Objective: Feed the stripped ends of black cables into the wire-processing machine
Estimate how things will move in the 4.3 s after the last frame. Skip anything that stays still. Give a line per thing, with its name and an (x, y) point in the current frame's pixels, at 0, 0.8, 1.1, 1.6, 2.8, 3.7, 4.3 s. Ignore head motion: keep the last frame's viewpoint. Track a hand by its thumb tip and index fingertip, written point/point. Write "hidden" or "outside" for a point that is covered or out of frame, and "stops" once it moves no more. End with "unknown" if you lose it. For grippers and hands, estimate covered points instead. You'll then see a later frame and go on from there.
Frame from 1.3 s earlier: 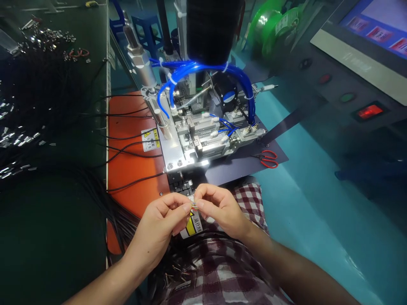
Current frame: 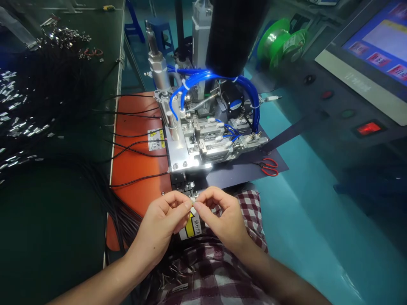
black cable with stripped end: (192, 203) (191, 203) (192, 203) (193, 205) (193, 205) (188, 184) (189, 184)
left hand: (194, 200)/(191, 210) (192, 199)/(190, 210) (193, 203)/(191, 212) (197, 206)/(192, 214) (196, 203)/(191, 214) (178, 190)/(186, 189) (174, 192)/(189, 184)
right hand: (197, 203)/(197, 206) (194, 206)/(194, 206) (196, 206)/(196, 210) (195, 207)/(198, 209) (199, 205)/(198, 211) (198, 180)/(202, 187) (194, 179)/(197, 185)

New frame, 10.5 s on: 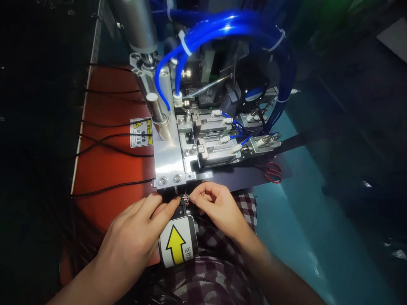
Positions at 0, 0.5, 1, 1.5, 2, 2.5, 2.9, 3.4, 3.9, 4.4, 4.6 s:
right hand: (194, 197)/(194, 202) (192, 202)/(191, 211) (192, 193)/(192, 199) (192, 197)/(191, 201) (194, 197)/(193, 202) (194, 197)/(193, 205) (195, 197)/(193, 202) (196, 199)/(192, 204) (195, 199)/(193, 203) (196, 199)/(191, 202) (195, 199)/(190, 201)

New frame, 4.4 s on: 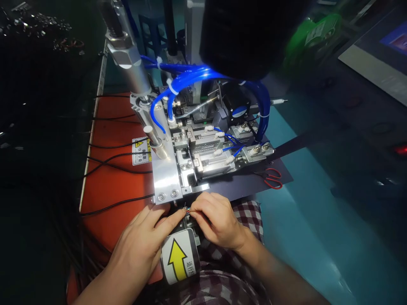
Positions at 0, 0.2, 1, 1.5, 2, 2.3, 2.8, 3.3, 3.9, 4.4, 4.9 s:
left hand: (164, 226)/(183, 211) (164, 226)/(183, 211) (165, 226)/(185, 211) (165, 226)/(186, 210) (167, 228)/(185, 212) (163, 227)/(178, 215) stops
right hand: (195, 212)/(191, 215) (194, 212)/(190, 214) (193, 210)/(194, 215) (192, 210)/(194, 215) (195, 208)/(194, 214) (195, 202)/(193, 204) (189, 206)/(189, 212) (186, 207)/(187, 212) (191, 206)/(190, 210) (186, 205)/(190, 210) (187, 203)/(190, 211)

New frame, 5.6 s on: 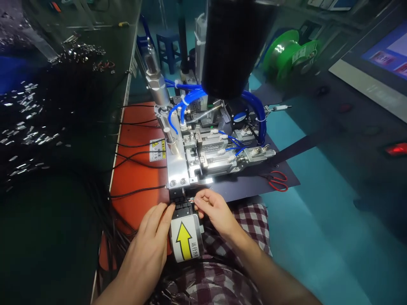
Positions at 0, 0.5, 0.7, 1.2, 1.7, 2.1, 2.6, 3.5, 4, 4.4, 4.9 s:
black cable with stripped end: (182, 202) (190, 201) (191, 200) (191, 198) (192, 198) (192, 198) (165, 207) (174, 204) (166, 206) (146, 192) (146, 192)
left hand: (156, 233)/(174, 205) (172, 222)/(186, 205) (178, 216)/(190, 203) (178, 218)/(191, 201) (178, 216)/(189, 201) (179, 216)/(190, 200) (147, 240)/(153, 212) (161, 229)/(168, 207) (158, 231)/(162, 209) (153, 204)/(161, 187) (110, 251)/(136, 249)
right hand: (194, 197)/(197, 203) (200, 192)/(198, 202) (200, 192)/(198, 201) (194, 191)/(198, 202) (197, 190)/(197, 201) (195, 190)/(198, 200) (193, 195)/(197, 202) (193, 195)/(196, 203) (210, 195)/(208, 204) (211, 199)/(211, 209) (219, 209)/(218, 222)

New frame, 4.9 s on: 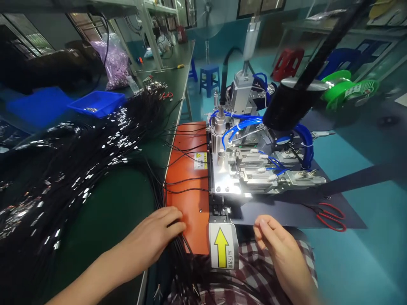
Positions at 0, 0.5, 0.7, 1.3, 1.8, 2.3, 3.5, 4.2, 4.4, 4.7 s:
black cable with stripped end: hidden hidden (203, 238) (200, 247) (202, 265) (222, 234) (231, 226) stops
left hand: (170, 227)/(186, 232) (160, 204)/(178, 195) (179, 220)/(193, 212) (187, 221)/(174, 214) (203, 264)/(209, 249) (219, 242)/(217, 253) (235, 226)/(238, 221) (236, 222)/(233, 226) (235, 224)/(233, 227) (234, 224)/(230, 227)
right hand: (259, 219)/(258, 233) (242, 225)/(242, 233) (225, 247)/(223, 223) (228, 261)/(231, 222) (224, 261)/(207, 254) (233, 230)/(234, 233) (233, 228)/(233, 235) (232, 228)/(232, 236) (237, 226)/(236, 233) (242, 223)/(239, 228)

